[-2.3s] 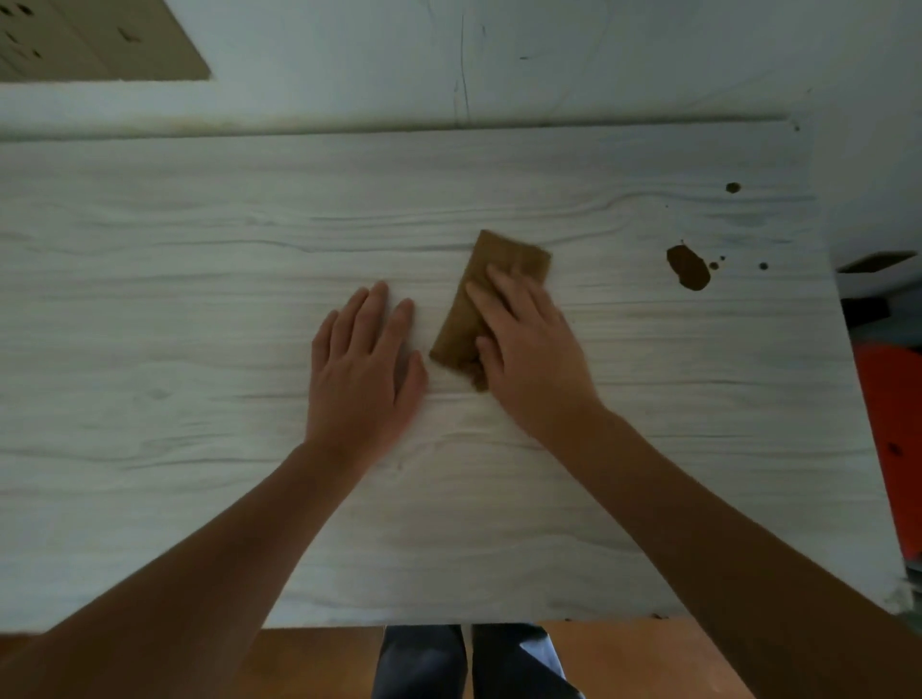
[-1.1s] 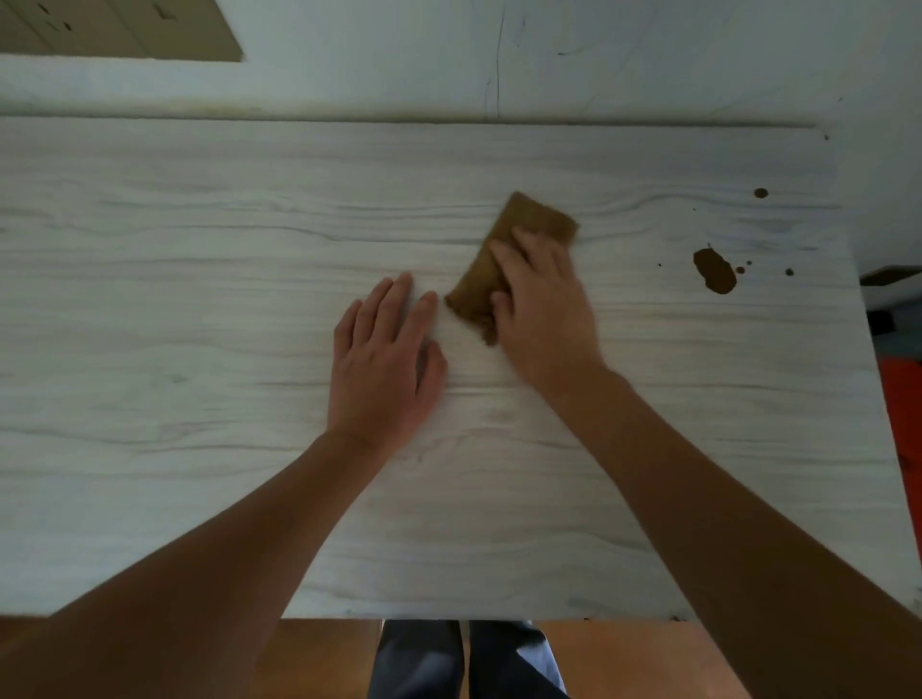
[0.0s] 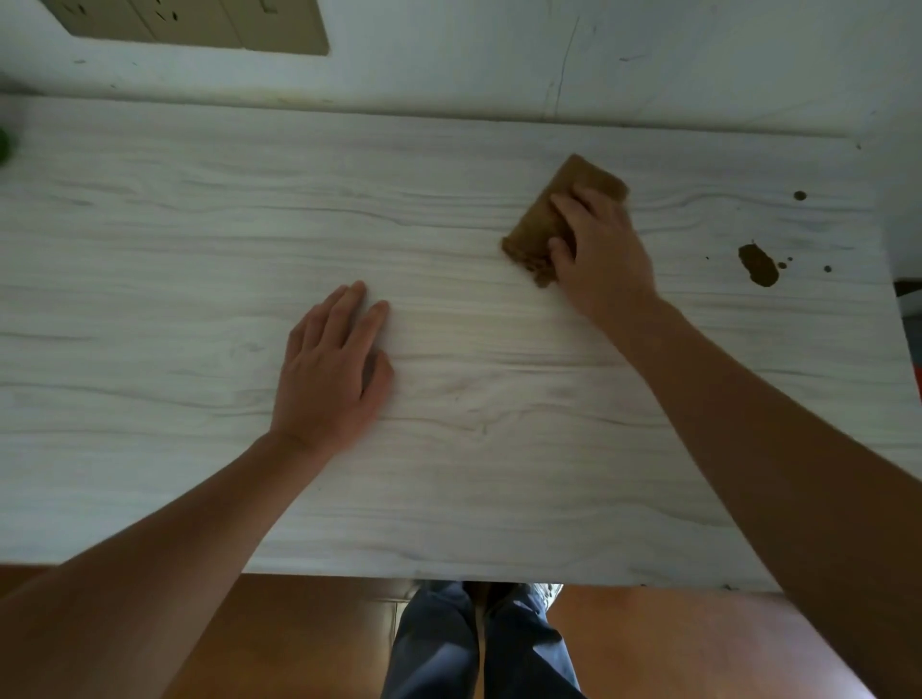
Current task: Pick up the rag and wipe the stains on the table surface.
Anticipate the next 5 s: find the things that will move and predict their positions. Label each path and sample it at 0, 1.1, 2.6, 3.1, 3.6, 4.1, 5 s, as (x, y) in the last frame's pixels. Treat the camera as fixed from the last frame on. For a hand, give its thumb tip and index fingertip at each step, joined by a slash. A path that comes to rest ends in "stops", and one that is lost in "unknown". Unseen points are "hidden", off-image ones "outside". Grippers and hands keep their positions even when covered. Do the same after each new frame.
brown folded rag: (565, 219) (459, 461) (655, 418) (836, 314) (709, 250) (793, 307) (806, 200)
left hand: (377, 352)/(374, 301) (376, 350)/(374, 302) (595, 309)/(558, 267) (632, 320)/(603, 275) stops
right hand: (557, 241)/(562, 197) (468, 499)/(445, 445) (678, 453)/(648, 402) (832, 343)/(837, 293) (714, 279)/(702, 236) (805, 338)/(787, 286) (794, 216)/(803, 178)

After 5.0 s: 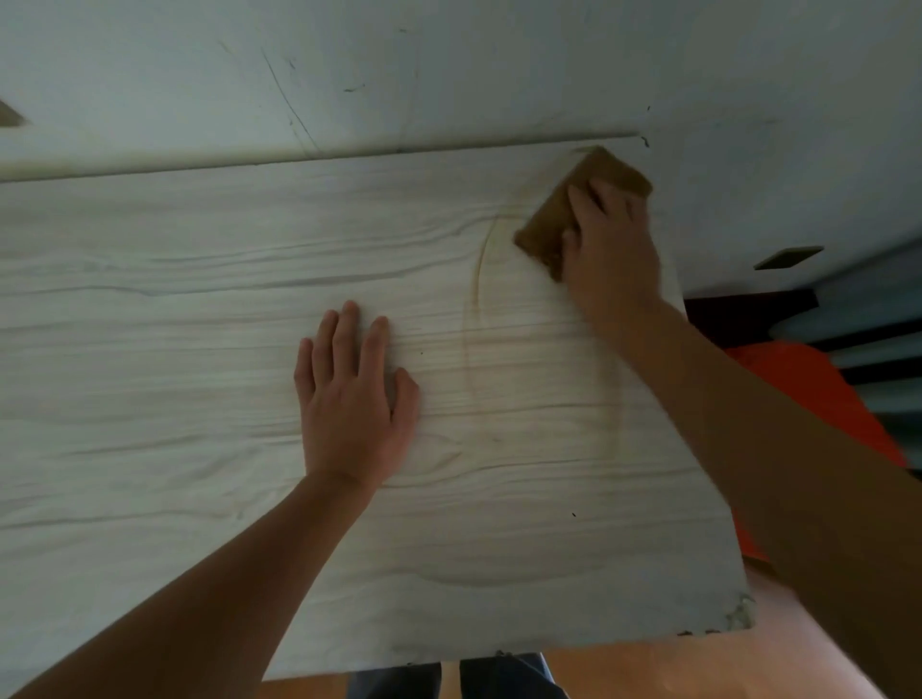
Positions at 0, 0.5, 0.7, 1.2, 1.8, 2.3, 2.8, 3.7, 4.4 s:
brown folded rag: (582, 212) (597, 311) (588, 184) (598, 199) (573, 181) (455, 262) (408, 238) (603, 172) (502, 187)
right hand: (571, 231)/(579, 189) (609, 344)/(588, 293) (580, 203)/(584, 162) (591, 218)/(596, 177) (566, 202)/(571, 162) (469, 282)/(448, 243) (414, 260)/(402, 225) (594, 193)/(603, 154) (506, 206)/(499, 160)

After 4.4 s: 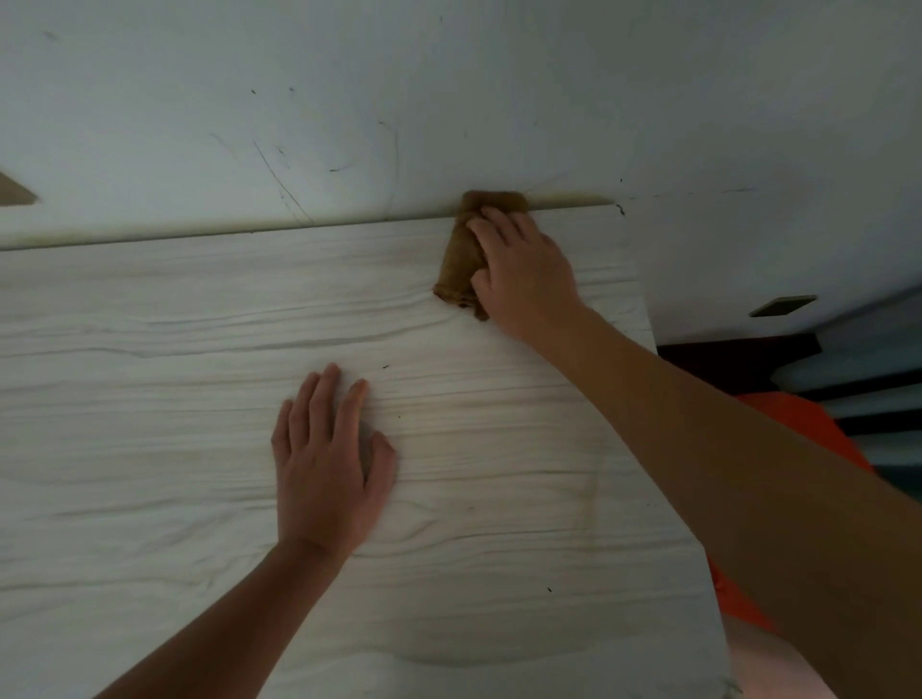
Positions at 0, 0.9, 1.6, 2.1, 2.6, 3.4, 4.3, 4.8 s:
brown folded rag: (481, 254) (511, 273) (454, 348) (321, 468) (472, 399) (566, 424) (590, 280) (595, 481)
left hand: (373, 433)/(353, 385) (375, 432)/(356, 385) (220, 457)/(213, 401) (217, 455)/(213, 400) (217, 457)/(213, 401) (215, 458)/(214, 403) (439, 510)/(432, 455) (440, 510)/(430, 453)
right hand: (484, 273)/(479, 228) (496, 294)/(511, 246) (442, 368)/(461, 319) (318, 502)/(324, 440) (455, 426)/(477, 375) (552, 452)/(572, 398) (577, 307)/(598, 263) (583, 512)/(600, 443)

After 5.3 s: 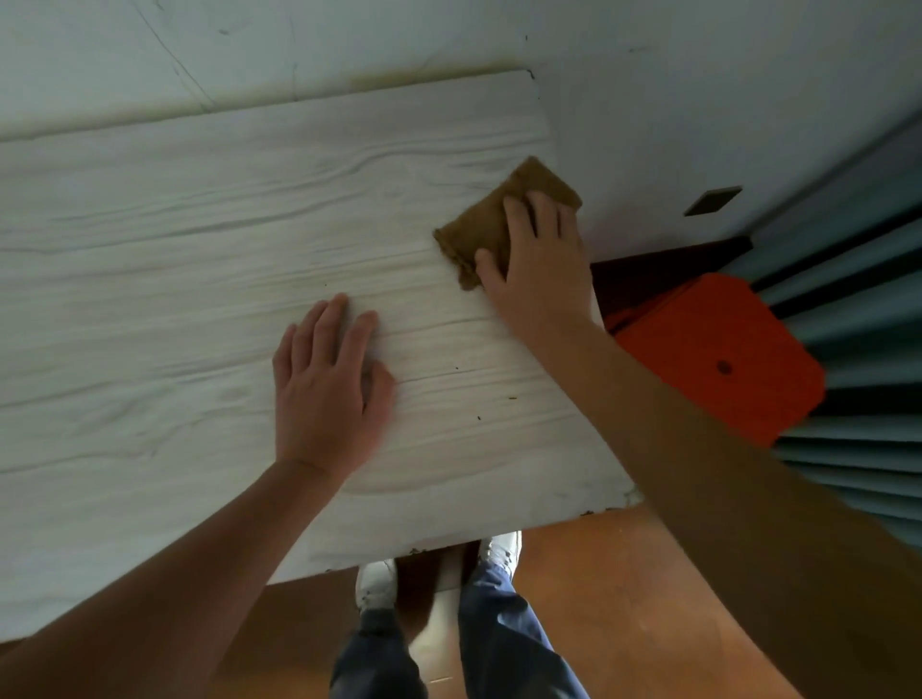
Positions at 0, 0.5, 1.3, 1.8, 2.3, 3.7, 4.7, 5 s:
brown folded rag: (507, 222) (509, 464) (431, 394) (407, 426) (411, 420) (378, 425) (349, 298) (342, 296)
left hand: (373, 362)/(363, 316) (349, 377)/(352, 328) (178, 417)/(178, 360) (179, 414)/(180, 359) stops
right hand: (487, 256)/(517, 210) (488, 492)/(522, 425) (421, 419)/(454, 334) (424, 412)/(454, 358) (442, 363)/(452, 355) (341, 457)/(362, 391) (330, 313)/(337, 266) (313, 320)/(326, 267)

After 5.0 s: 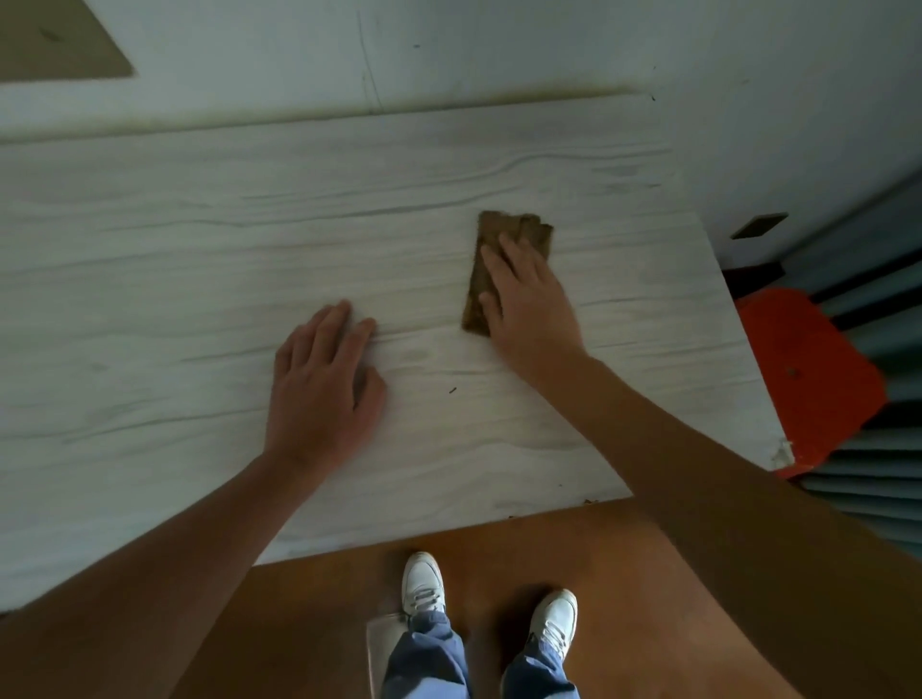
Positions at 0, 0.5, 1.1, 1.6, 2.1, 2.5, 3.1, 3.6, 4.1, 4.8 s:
brown folded rag: (507, 274) (564, 340) (530, 427) (746, 421) (568, 351) (562, 407) (556, 385) (509, 480) (492, 489) (159, 565)
left hand: (370, 370)/(361, 325) (366, 370)/(360, 324) (362, 372)/(357, 324) (477, 423)/(457, 373) (477, 417)/(457, 369) (426, 427)/(416, 382) (419, 426)/(415, 377) (324, 564)/(316, 513) outside/(174, 646) outside
right hand: (483, 293)/(490, 249) (548, 358)/(549, 310) (520, 455)/(511, 400) (724, 440)/(727, 386) (550, 370)/(545, 320) (554, 433)/(541, 379) (539, 406)/(549, 343) (508, 512)/(481, 448) (487, 525)/(463, 461) (127, 599)/(135, 529)

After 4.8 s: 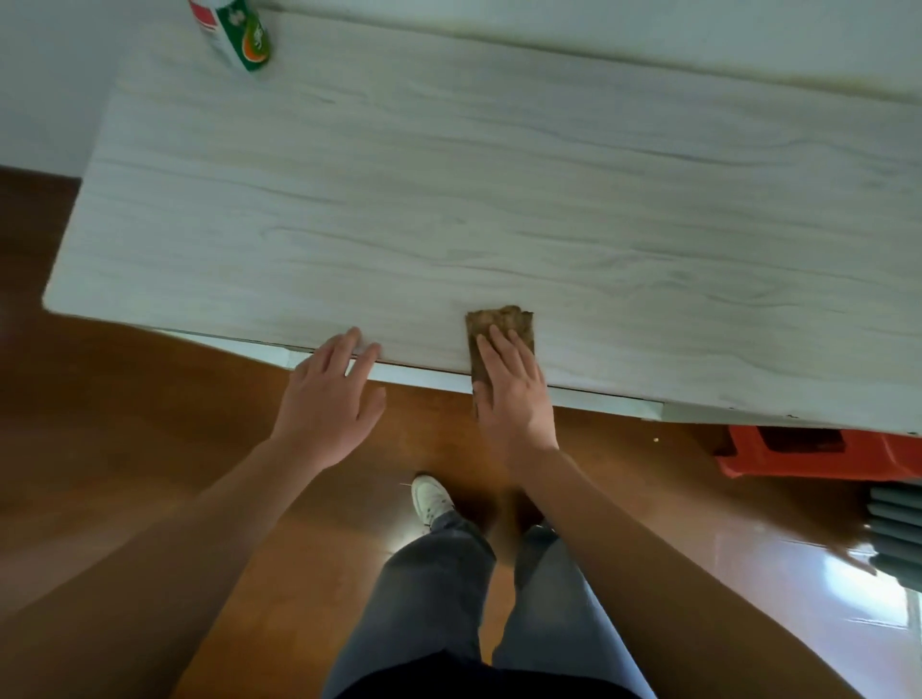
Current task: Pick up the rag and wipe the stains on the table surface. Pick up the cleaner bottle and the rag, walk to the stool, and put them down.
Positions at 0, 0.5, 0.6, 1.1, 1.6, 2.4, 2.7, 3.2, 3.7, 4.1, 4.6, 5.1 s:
brown folded rag: (501, 360) (490, 355) (490, 354) (436, 347) (367, 331) (226, 304) (219, 305) (237, 308) (231, 211) (267, 187) (265, 184) (258, 179)
left hand: (380, 387)/(375, 348) (327, 356)/(322, 327) (305, 345)/(299, 314) (259, 316)/(246, 282) (194, 310)/(195, 276) (116, 304)/(124, 275) (111, 300)/(125, 275) (104, 283)/(115, 260) (120, 165)/(136, 158) (148, 73)/(163, 67) (210, 31)/outside (229, 38)/outside
right hand: (481, 374)/(486, 334) (498, 379)/(497, 328) (497, 381)/(488, 332) (437, 363)/(433, 320) (359, 340)/(368, 305) (216, 316)/(227, 269) (218, 312)/(229, 281) (230, 274)/(247, 258) (252, 173)/(249, 164) (272, 173)/(317, 172) (259, 182)/(293, 187) (247, 178)/(288, 169)

